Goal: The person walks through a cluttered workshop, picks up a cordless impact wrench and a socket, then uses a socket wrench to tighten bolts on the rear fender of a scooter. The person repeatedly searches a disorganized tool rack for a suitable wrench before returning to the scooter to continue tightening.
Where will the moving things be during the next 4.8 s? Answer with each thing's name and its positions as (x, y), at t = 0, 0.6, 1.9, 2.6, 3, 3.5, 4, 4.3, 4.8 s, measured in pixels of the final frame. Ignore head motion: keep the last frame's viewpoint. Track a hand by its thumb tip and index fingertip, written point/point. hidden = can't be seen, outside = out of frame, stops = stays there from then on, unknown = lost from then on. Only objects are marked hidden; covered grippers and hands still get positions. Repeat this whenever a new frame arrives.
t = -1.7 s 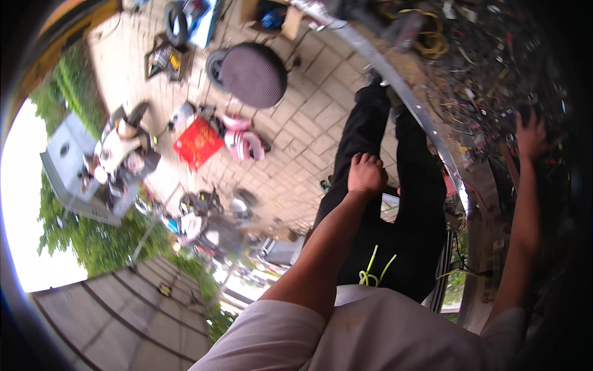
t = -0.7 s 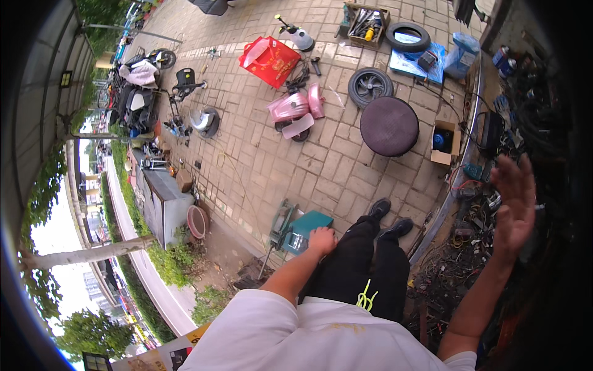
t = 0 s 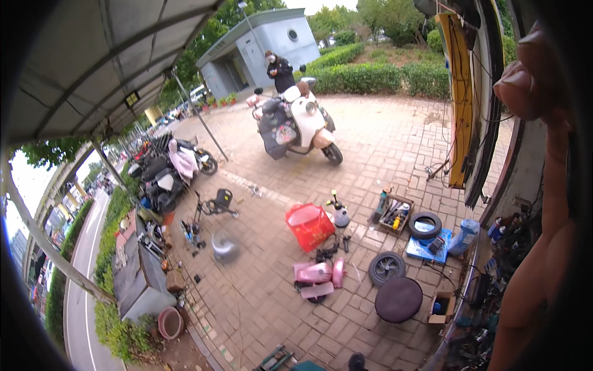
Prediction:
left hand: outside outside outside (362, 367)/(356, 363) (390, 363)/(388, 357) outside stops
right hand: (384, 322)/(379, 266) (358, 310)/(345, 264) outside outside outside unknown

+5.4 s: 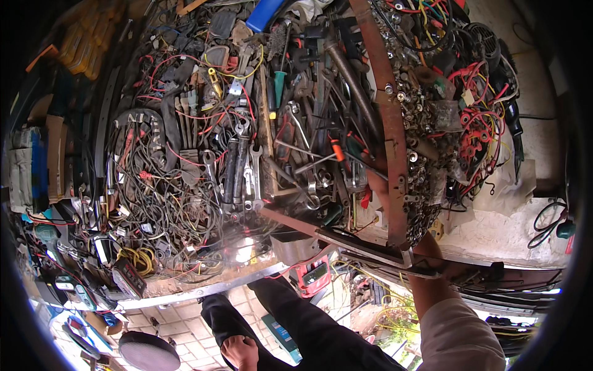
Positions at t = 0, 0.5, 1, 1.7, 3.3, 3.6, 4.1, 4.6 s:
orange-handled pliers: (339, 147) (326, 144) (353, 137) (318, 51) (315, 43) stops
green-handled screwdriver: (281, 79) (281, 79) (281, 79) (281, 79) (326, 127) stops
bent dark metal bar: (281, 173) (281, 173) (281, 173) (281, 173) (281, 173) (289, 181) (303, 176) (280, 43)
right hand: (361, 158)/(367, 153) (350, 173)/(359, 172) (351, 144)/(354, 145) (331, 60)/(332, 56) (318, 128)/(318, 117) (310, 168)/(312, 156) (312, 184)/(309, 184) (303, 56)/(310, 55)

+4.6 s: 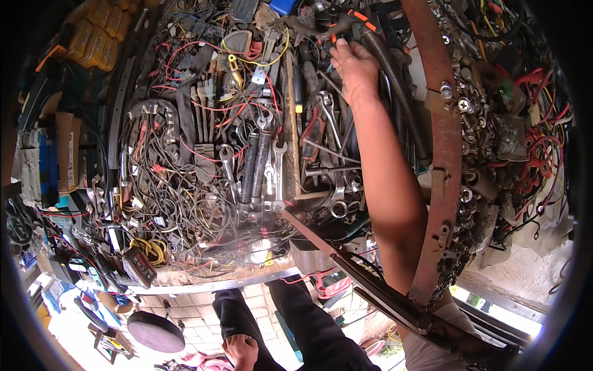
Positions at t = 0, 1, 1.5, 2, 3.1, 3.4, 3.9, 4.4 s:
bunch of wrenches: (259, 167) (259, 167) (259, 167) (259, 167) (263, 159) (270, 152) (243, 174) (237, 164)
right hand: (335, 41)/(344, 41) (242, 256)/(249, 260) (271, 81)/(273, 88) (341, 44)/(342, 49) (252, 170)/(289, 163) (258, 177)/(285, 164) (243, 204)/(253, 193) (229, 193)/(243, 183)

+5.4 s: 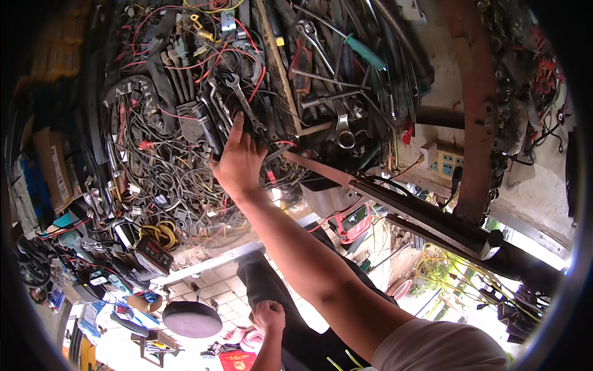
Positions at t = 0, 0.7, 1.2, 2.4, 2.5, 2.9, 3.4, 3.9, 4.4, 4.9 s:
bunch of wrenches: (225, 121) (277, 126) (277, 125) (243, 112) (243, 112) (243, 112) (243, 112) (243, 112) hidden hidden
left hand: (274, 304)/(273, 305) (272, 304)/(272, 305) (274, 304)/(273, 305) (278, 304)/(277, 305) (278, 305)/(277, 306) (282, 301)/(282, 303) (284, 295)/(281, 293) (289, 297)/(288, 293) (282, 318)/(275, 309) (235, 335)/(231, 328)
right hand: (215, 158)/(244, 114) (268, 152)/(284, 126) (269, 145)/(292, 120) (291, 208)/(290, 204) (291, 202)/(291, 200) (269, 157)/(263, 153) (285, 136)/(281, 121) (249, 153)/(244, 133) (283, 253)/(276, 248) (167, 289)/(177, 277)

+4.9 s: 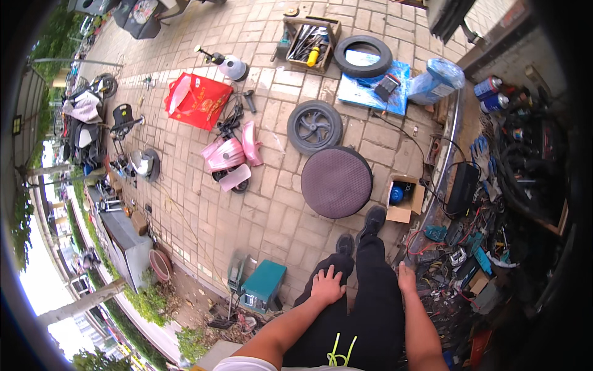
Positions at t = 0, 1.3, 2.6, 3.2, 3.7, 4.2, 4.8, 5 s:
left hand: (344, 287)/(339, 272) (260, 259)/(260, 257) (233, 236)/(239, 244) (262, 250)/(270, 253) (299, 280)/(308, 279) (350, 259)/(365, 251) (393, 240)/(400, 230) (395, 257)/(402, 243)
right hand: (401, 262)/(397, 271) (256, 217)/(264, 215) (324, 113)/(339, 114) (250, 103)/(272, 100) (210, 150)/(224, 141) (218, 152)/(224, 141) (226, 223)/(226, 215) (241, 271)/(239, 261)

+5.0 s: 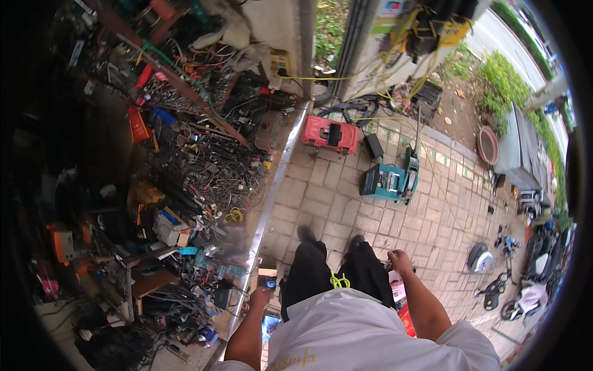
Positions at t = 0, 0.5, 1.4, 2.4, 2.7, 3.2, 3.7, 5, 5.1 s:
long thin socket wrench: hidden hidden (235, 118) (223, 114) (207, 95) (198, 104) stops
left hand: (269, 288)/(265, 290) (286, 282)/(286, 288) (314, 208)/(313, 211) (313, 201)/(313, 202) (313, 200)/(314, 201) (312, 202)/(312, 204) (313, 205)/(314, 207) stops
right hand: (389, 254)/(389, 256) (366, 186)/(372, 187) (264, 122)/(264, 118) (261, 98)/(261, 95) (239, 80)/(241, 76) (233, 92)/(232, 84) (239, 95)/(233, 87) (233, 118)/(230, 114) (232, 117)/(228, 113)

